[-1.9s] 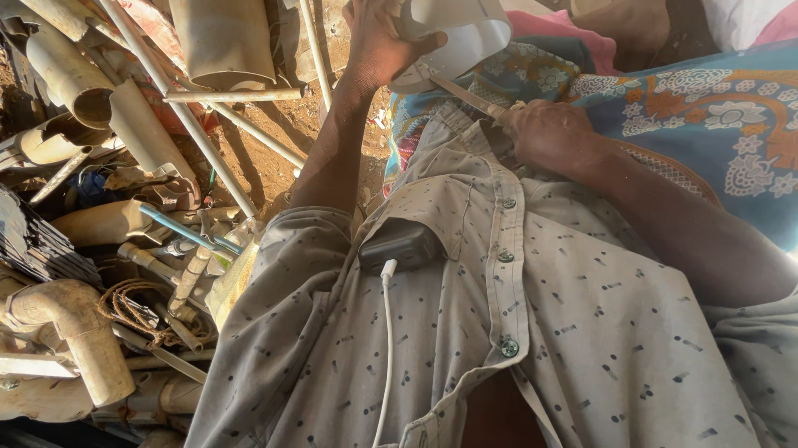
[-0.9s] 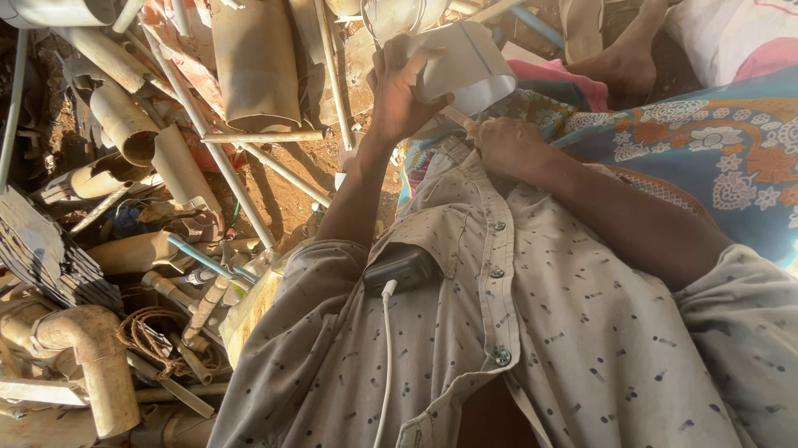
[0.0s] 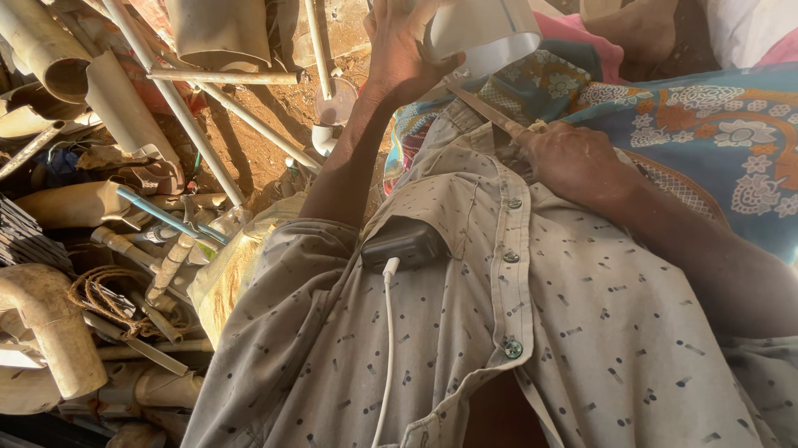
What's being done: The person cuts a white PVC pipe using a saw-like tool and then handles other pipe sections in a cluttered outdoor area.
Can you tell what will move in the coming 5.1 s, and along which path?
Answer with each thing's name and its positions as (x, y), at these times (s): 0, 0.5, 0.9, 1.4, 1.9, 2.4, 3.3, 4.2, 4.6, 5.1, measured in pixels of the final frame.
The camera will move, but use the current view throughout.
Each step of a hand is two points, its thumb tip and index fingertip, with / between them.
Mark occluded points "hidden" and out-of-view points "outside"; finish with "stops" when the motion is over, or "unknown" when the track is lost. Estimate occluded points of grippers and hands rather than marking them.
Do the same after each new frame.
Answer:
white PVC pipe piece with blue stripe: (484, 30) (482, 27) (480, 24) (483, 28) (480, 27) (473, 24) (462, 20) (474, 27) (463, 19) (466, 17)
knife-like cutting tool: (491, 112) (485, 104) (474, 82) (476, 86) (480, 90) (480, 93) (480, 87) (473, 88) stops
left hand: (460, 57)/outside (456, 67)/(452, 5) (450, 75)/(454, 7) (450, 81)/(459, 13) (444, 82)/(450, 13) (434, 75)/(440, 9) (434, 64)/outside (446, 64)/(446, 3) (437, 71)/(437, 6) (435, 69)/(432, 5)
right hand: (528, 162)/(514, 123) (518, 145)/(502, 114) (493, 117)/(487, 100) (500, 128)/(490, 103) (512, 130)/(496, 100) (516, 125)/(507, 110) (517, 116)/(497, 93) (506, 114)/(494, 102) (500, 117)/(494, 101) (502, 132)/(489, 101)

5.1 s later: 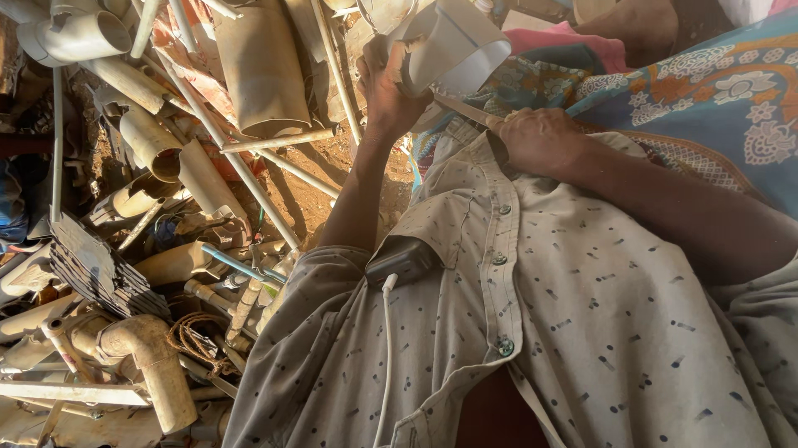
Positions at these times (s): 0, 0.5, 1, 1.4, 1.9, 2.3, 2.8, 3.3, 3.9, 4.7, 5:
white PVC pipe piece with blue stripe: (454, 47) (456, 59) (456, 52) (452, 43) (441, 48) (446, 45) (445, 49) (440, 57) stops
knife-like cutting tool: (474, 113) (459, 114) (464, 114) (447, 115) (456, 113) (458, 114) (479, 94) (485, 104) (483, 96) (491, 86) (475, 118)
left hand: (432, 98)/(420, 43) (430, 102)/(420, 47) (434, 100)/(427, 45) (428, 83)/(415, 32) (425, 75)/(410, 23) (430, 79)/(412, 27) (424, 77)/(400, 25) (423, 85)/(404, 34) (420, 86)/(405, 36) (420, 90)/(403, 37) (422, 83)/(406, 39)
right hand: (506, 147)/(490, 119) (488, 137)/(481, 124) (486, 130)/(481, 120) (477, 138)/(472, 122) (485, 131)/(486, 114) (487, 133)/(489, 112) (510, 119)/(516, 105) (506, 129)/(513, 117) (511, 125)/(514, 113) (520, 115)/(520, 101) (516, 144)/(519, 130)

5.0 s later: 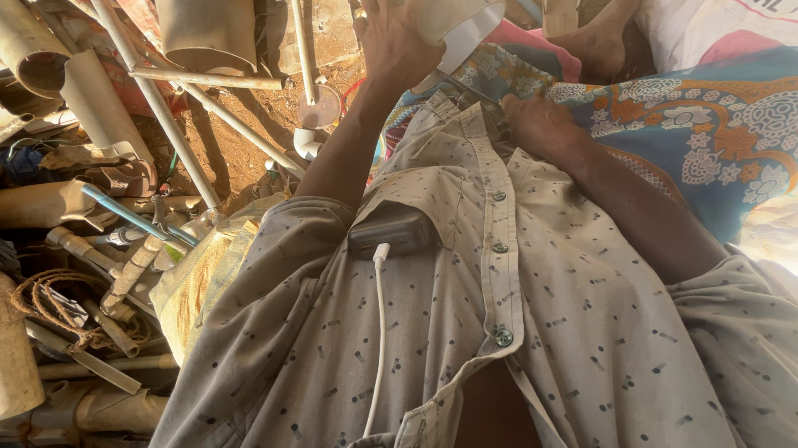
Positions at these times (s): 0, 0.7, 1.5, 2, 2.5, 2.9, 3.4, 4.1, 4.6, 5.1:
knife-like cutting tool: (476, 92) (483, 88) (468, 81) (451, 67) (447, 62) (463, 84) (449, 67) (465, 77) (462, 84) (467, 69)
left hand: (433, 43)/outside (419, 64)/outside (422, 66)/(427, 7) (413, 59)/outside (413, 53)/outside (415, 74)/(425, 8) (417, 71)/(425, 9) (421, 64)/(425, 3) (437, 53)/outside (436, 54)/outside
right hand: (512, 126)/(516, 113) (518, 117)/(509, 87) (511, 105)/(496, 90) (479, 79)/(475, 75) (479, 78)/(464, 68) (496, 111)/(480, 89) (477, 92)/(470, 79) (496, 100)/(490, 88) (485, 104)/(488, 95) (491, 100)/(494, 95)

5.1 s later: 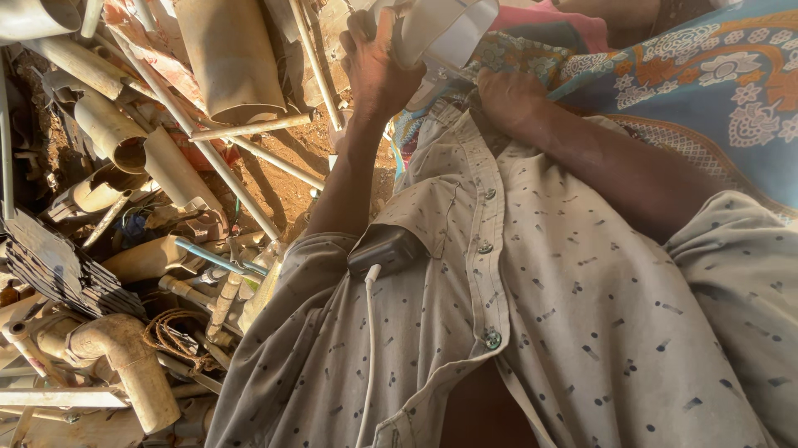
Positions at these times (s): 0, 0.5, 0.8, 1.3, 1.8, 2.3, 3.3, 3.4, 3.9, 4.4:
knife-like cutting tool: (458, 71) (451, 90) (458, 78) (449, 98) (462, 102) (469, 100) (472, 87) (477, 82) (477, 87) (478, 46)
left hand: (416, 69)/(401, 13) (414, 64)/(399, 8) (413, 67)/(396, 10) (406, 63)/(388, 4) (410, 59)/(390, 3) (415, 62)/(398, 5) (433, 76)/(413, 21) (427, 80)/(412, 22) (416, 85)/(407, 17) (418, 77)/(396, 17)
right hand: (487, 98)/(491, 91) (479, 105)/(485, 97) (486, 86)/(489, 81) (481, 114)/(486, 109) (501, 119)/(504, 109) (511, 113)/(516, 105) (496, 95)/(524, 96) (500, 93)/(528, 94) (503, 97)/(531, 97) (489, 66)/(511, 75)

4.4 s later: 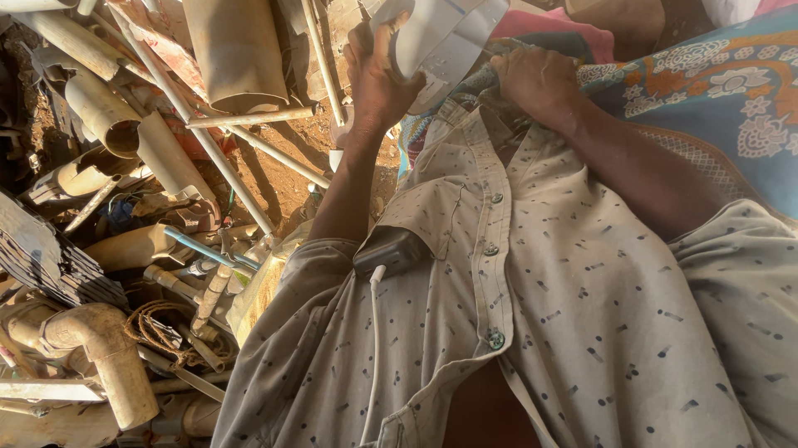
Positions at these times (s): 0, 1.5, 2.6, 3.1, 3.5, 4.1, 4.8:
white PVC pipe piece with blue stripe: (444, 35) (423, 40) (445, 46) (438, 46) (438, 46) (449, 48) hidden
knife-like cutting tool: (481, 51) (472, 67) (454, 114) (447, 115) (442, 112) (447, 98) (478, 110)
left hand: (422, 79)/(403, 18) (412, 79)/(380, 23) (433, 81)/(412, 31) (433, 65)/(408, 15) (436, 65)/(408, 15) (440, 69)/(414, 24) unknown
right hand: (491, 70)/(512, 81) (492, 84)/(502, 73) (491, 130)/(484, 120) (482, 133)/(472, 122) (472, 133)/(467, 118) (458, 112)/(453, 98) (519, 130)/(505, 107)

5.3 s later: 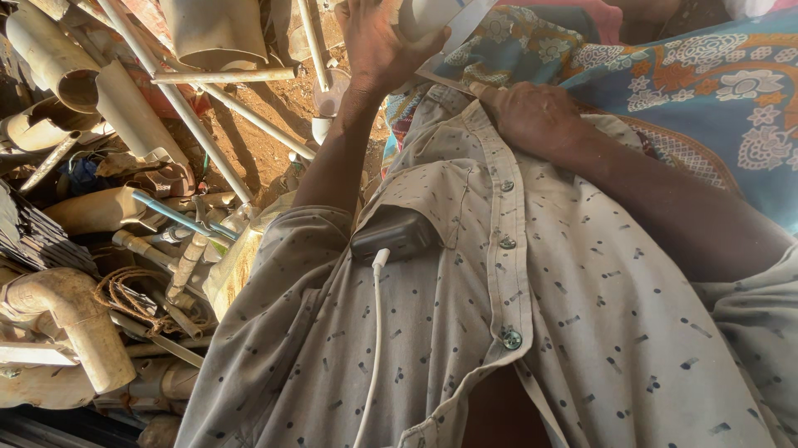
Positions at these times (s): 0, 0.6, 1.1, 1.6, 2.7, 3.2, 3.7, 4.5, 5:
knife-like cutting tool: (456, 85) (459, 82) (447, 79) (443, 72) (460, 90) (464, 88) (452, 70) (447, 77) (446, 92)
right hand: (494, 109)/(480, 87) (490, 112)/(491, 97) (477, 94)/(477, 91) (466, 84)/(466, 80) (504, 118)/(494, 96) (506, 111)/(504, 103) (475, 96)/(468, 86) (471, 89)/(465, 86) (481, 113)/(471, 100)

